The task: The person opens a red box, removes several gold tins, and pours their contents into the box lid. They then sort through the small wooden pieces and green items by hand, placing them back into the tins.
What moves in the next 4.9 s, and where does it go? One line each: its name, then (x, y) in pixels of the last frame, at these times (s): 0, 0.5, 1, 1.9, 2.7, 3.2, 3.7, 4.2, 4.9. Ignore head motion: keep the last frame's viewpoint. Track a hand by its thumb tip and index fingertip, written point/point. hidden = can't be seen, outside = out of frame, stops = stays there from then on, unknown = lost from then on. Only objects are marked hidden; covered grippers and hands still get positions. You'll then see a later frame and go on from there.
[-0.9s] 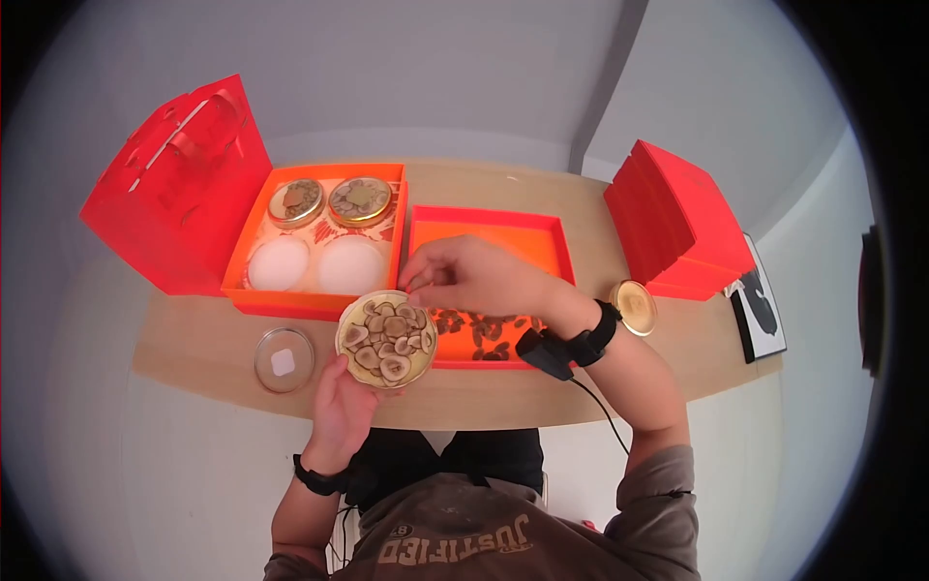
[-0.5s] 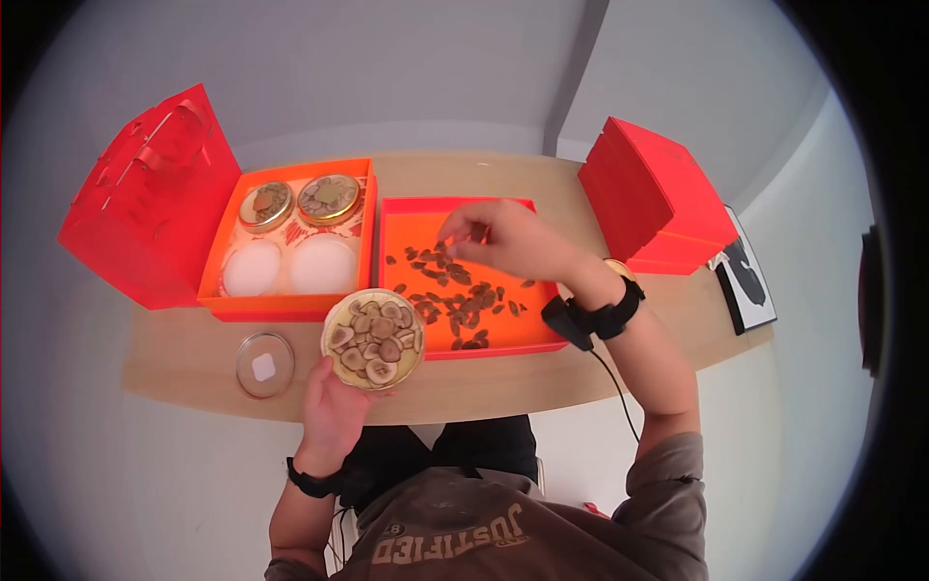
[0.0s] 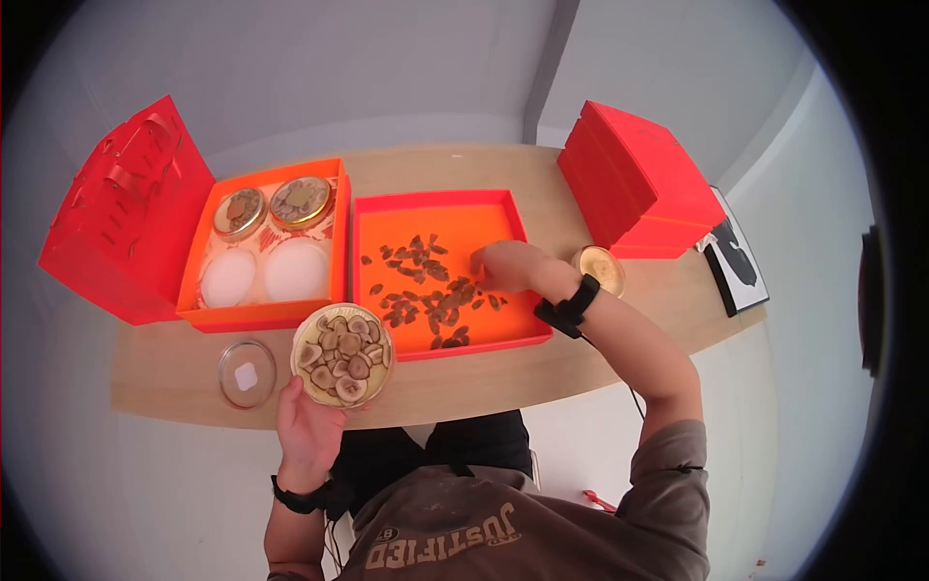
gold tin of round wooden slices: (343, 356) (388, 374) (422, 358) (415, 352) (411, 357) (405, 362) (401, 348) (428, 340) (442, 336)
clear round lid with gold label: (247, 373) (247, 373) (246, 371) (407, 351) (409, 356) (405, 361) (394, 342) (422, 333) (437, 332)
left hand: (293, 375)/(320, 342) (341, 389)/(360, 360) (276, 392)/(261, 370) (371, 302)/(378, 305) (394, 317)/(388, 308) (376, 323)/(377, 310) (369, 307)/(381, 293) (424, 344)/(420, 272) (453, 388)/(468, 293)
right hand: (483, 283)/(479, 270) (427, 352)/(406, 332) (468, 341)/(451, 317) (466, 327)/(438, 310) (450, 335)/(434, 307) (444, 340)/(427, 312) (469, 296)/(409, 299) (476, 302)/(418, 296) (477, 302)/(424, 294)

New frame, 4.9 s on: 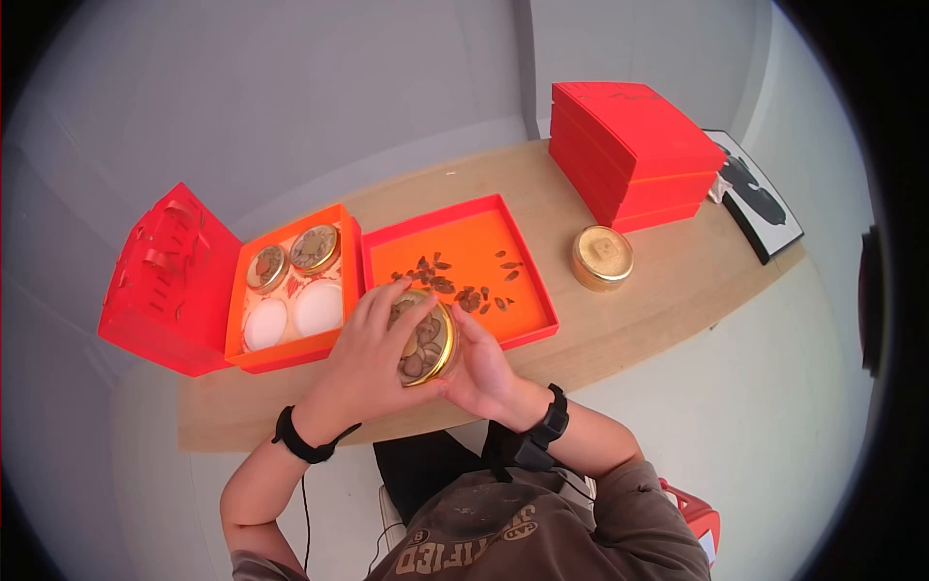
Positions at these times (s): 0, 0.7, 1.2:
gold tin of round wooden slices: (424, 341) (415, 361) (415, 425)
clear round lid with gold label: (414, 338) (405, 359) (412, 428)
left hand: (440, 386)/(432, 300) (436, 401)/(422, 319) (404, 392)/(406, 379)
right hand: (454, 306)/(408, 308) (430, 334)/(400, 326) (429, 407)/(408, 388)

